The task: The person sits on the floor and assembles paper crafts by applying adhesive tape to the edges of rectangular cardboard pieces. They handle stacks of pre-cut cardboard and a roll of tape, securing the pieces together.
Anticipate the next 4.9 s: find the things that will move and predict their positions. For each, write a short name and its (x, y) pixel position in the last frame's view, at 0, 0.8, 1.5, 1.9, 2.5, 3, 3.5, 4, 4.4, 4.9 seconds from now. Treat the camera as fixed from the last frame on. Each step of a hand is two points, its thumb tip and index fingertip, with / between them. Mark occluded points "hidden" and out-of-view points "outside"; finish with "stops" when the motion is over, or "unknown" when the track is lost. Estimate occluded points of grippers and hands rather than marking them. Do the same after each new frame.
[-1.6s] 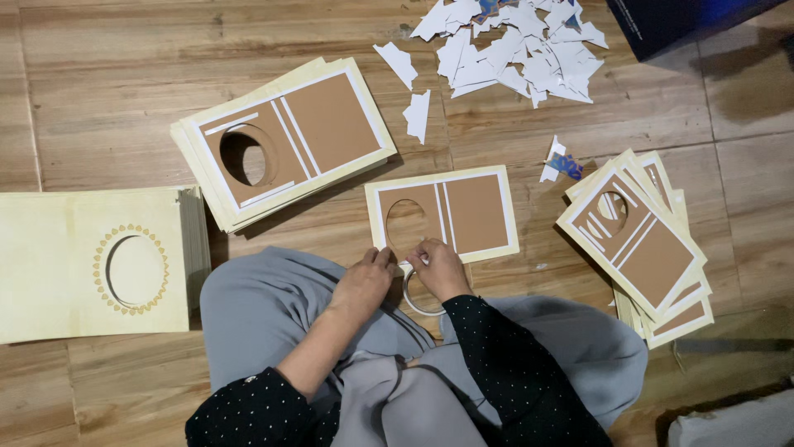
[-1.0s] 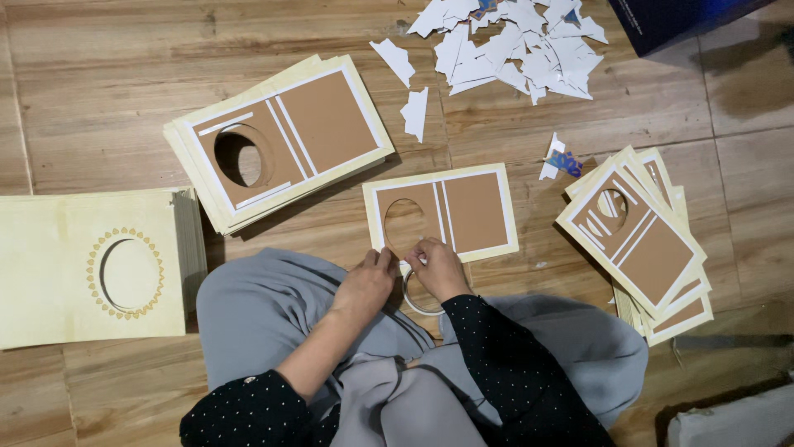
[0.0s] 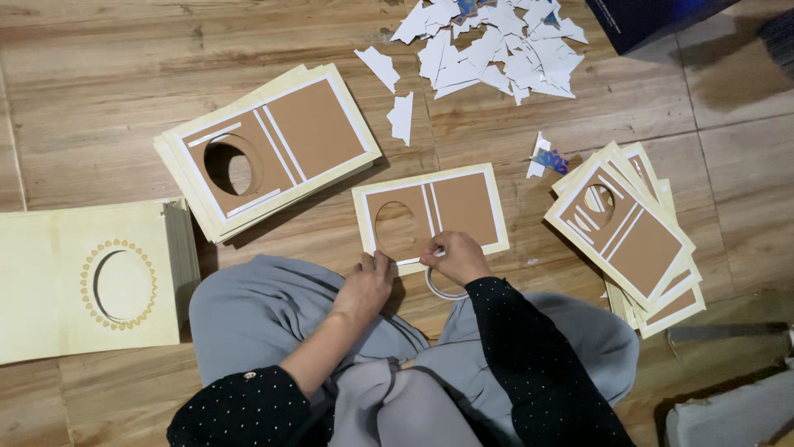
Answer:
roll of white tape: (448, 277) (447, 282) (443, 283) (445, 281) (492, 253) (432, 281) (369, 311) (410, 239) (404, 237) (402, 238)
left hand: (378, 277)/(380, 262) (378, 278)/(381, 262) (377, 277)/(380, 262) (409, 281)/(414, 263) (405, 280)/(411, 259) (467, 331)/(450, 329) (607, 359)/(595, 365) (352, 243)/(373, 220) (352, 238)/(369, 222) (360, 237)/(372, 218)
right hand: (423, 262)/(427, 256) (425, 259)/(426, 254) (427, 256)/(429, 254) (427, 255)/(429, 252) (445, 237)/(444, 235) (424, 240)/(428, 223) (396, 229)/(401, 223) (393, 204)/(393, 211) (388, 210)/(390, 211) (385, 211)/(389, 211)

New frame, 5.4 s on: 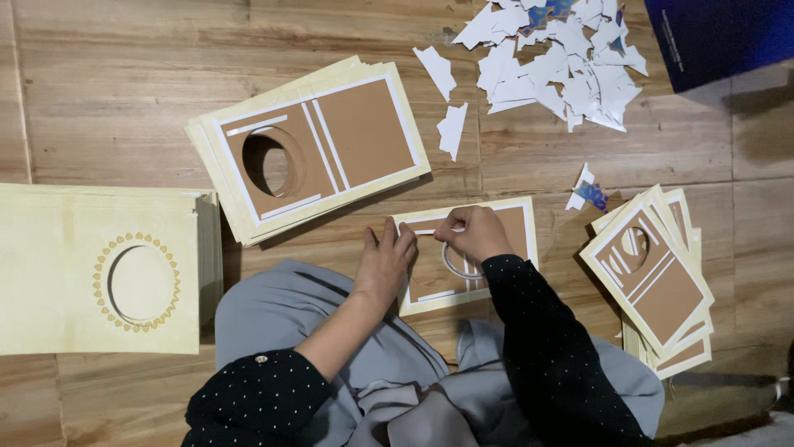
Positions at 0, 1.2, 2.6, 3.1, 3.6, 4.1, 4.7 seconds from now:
roll of white tape: (465, 255) (467, 257) (535, 311) (533, 311) (710, 377) (610, 326) (540, 324)
cream and brown card with oval cutout: (465, 255) (465, 254) (466, 256) (459, 258) (667, 256) (680, 290) (680, 290)
cream and brown card with oval cutout: (318, 148) (318, 148) (318, 148) (318, 148) (318, 148) (327, 158) (466, 245)
left hand: (400, 259)/(410, 237) (399, 257)/(409, 237) (421, 271)/(390, 244) (392, 257)/(396, 254) (439, 242)/(427, 205) (313, 238)/(298, 210) (446, 323)/(451, 284)
right hand: (436, 236)/(443, 232) (452, 228)/(453, 225) (531, 262)/(542, 261) (539, 271)/(536, 268) (721, 330)/(730, 348) (625, 284)/(638, 271) (541, 297)/(543, 281)

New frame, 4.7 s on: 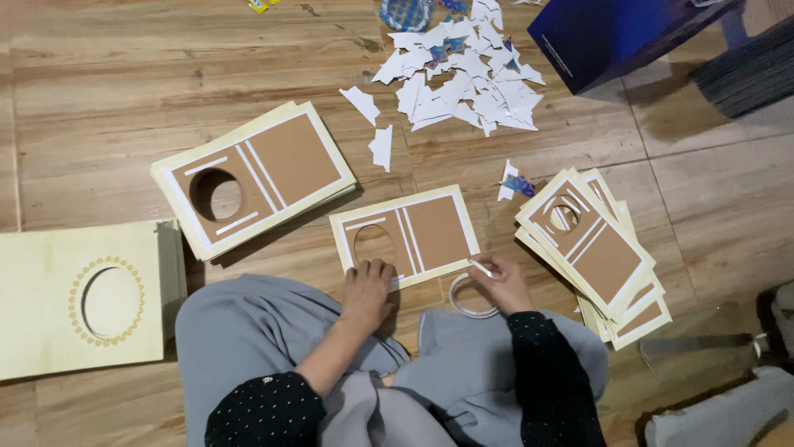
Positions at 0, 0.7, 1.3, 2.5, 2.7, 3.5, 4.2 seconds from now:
roll of white tape: (474, 294) (467, 285) (624, 310) (510, 264) (507, 265) (459, 293) (417, 302)
cream and brown card with oval cutout: (404, 241) (403, 251) (561, 220) stops
cream and brown card with oval cutout: (74, 300) (74, 300) (24, 305) (394, 201) (387, 220) (394, 226) hidden
left hand: (391, 308)/(389, 271) (384, 258)/(390, 248) (174, 253)/(105, 217) (342, 250)/(343, 245) (350, 259)/(340, 249) (375, 304)/(380, 265) (374, 302)/(373, 273)
right hand: (469, 268)/(471, 257) (467, 240)/(468, 241) (664, 272)/(655, 286) (526, 250)/(537, 240) (516, 247)/(527, 238) (477, 253)/(477, 267) (409, 281)/(411, 277)

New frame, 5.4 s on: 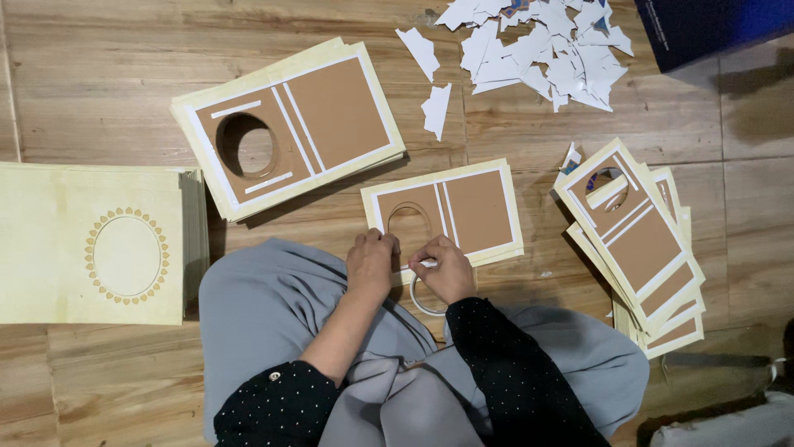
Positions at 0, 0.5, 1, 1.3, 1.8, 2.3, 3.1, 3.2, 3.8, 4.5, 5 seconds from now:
roll of white tape: (432, 292) (433, 290) (433, 289) (466, 273) (465, 277) (464, 278) (466, 278) (468, 278) (520, 283) (439, 262) (427, 257)
cream and brown card with oval cutout: (443, 216) (444, 216) (443, 215) (442, 217) (444, 216) (443, 216) (445, 216) (444, 218) (446, 224) (457, 248) (460, 244)
left hand: (381, 266)/(392, 255) (396, 270)/(395, 257) (388, 256)/(388, 243) (383, 258)/(385, 241) (394, 266)/(389, 241) (392, 265)/(389, 242) (419, 277)/(430, 260) (419, 277)/(430, 258) (425, 275)/(431, 259) (388, 241)/(390, 232) (385, 239)/(394, 234)
right hand: (413, 267)/(413, 262) (413, 267)/(414, 264) (414, 266)/(413, 259) (444, 260)/(446, 253) (442, 259)/(444, 255) (442, 260)/(446, 254) (444, 259)/(446, 258) (442, 259)/(445, 257) (538, 227)/(546, 228) (434, 216)/(430, 237) (414, 230)/(417, 227)

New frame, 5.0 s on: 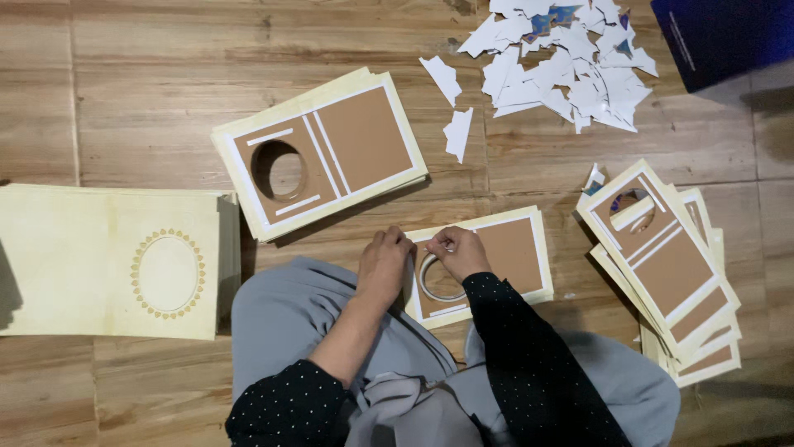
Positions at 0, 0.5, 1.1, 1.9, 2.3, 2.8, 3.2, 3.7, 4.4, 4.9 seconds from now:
roll of white tape: (443, 276) (438, 277) (471, 261) (470, 271) (470, 271) (475, 266) (506, 262) (537, 318) (665, 339) (542, 301)
cream and brown card with oval cutout: (651, 240) (651, 240) (651, 240) (651, 240) (651, 240) (651, 240) (651, 240) (651, 240) (597, 228) (648, 242)
cream and brown card with oval cutout: hidden hidden hidden hidden hidden hidden hidden hidden (494, 307) (484, 251)
left hand: (402, 258)/(411, 254) (398, 265)/(409, 257) (406, 263)/(407, 250) (406, 262)/(407, 250) (407, 264)/(410, 251) (429, 261)/(439, 245) (424, 262)/(437, 244) (431, 277)/(389, 254) (485, 269)/(484, 233) (434, 282)/(445, 267)
right hand: (431, 249)/(434, 245) (423, 243)/(428, 242) (442, 241)/(451, 237) (447, 243)/(452, 239) (448, 244)/(451, 240) (451, 244)/(454, 241) (493, 221)/(501, 216) (534, 263)/(553, 266) (677, 284)/(677, 299) (544, 291)/(557, 275)

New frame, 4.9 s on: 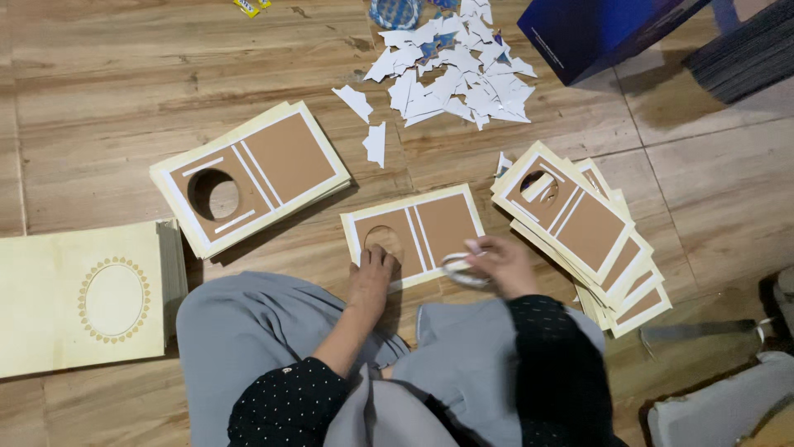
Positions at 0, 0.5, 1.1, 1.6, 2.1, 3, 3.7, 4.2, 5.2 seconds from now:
roll of white tape: (468, 269) (410, 302) (405, 304) (404, 302) (427, 287) (428, 290) (428, 289) (427, 288) (409, 273)
left hand: (378, 276)/(386, 261) (360, 306)/(367, 292) (368, 317)/(364, 291) (364, 306)/(369, 285) (362, 300)/(370, 286) (361, 301)/(368, 285) (360, 303)/(367, 285) (391, 293)/(396, 274) (351, 276)/(359, 248)
right hand: (466, 259)/(476, 245) (391, 278)/(391, 280) (383, 280)/(385, 281) (383, 278)/(383, 279) (403, 275)/(406, 268) (407, 272)/(409, 267) (405, 273)/(410, 269) (408, 273)/(410, 270) (395, 251)/(396, 253)

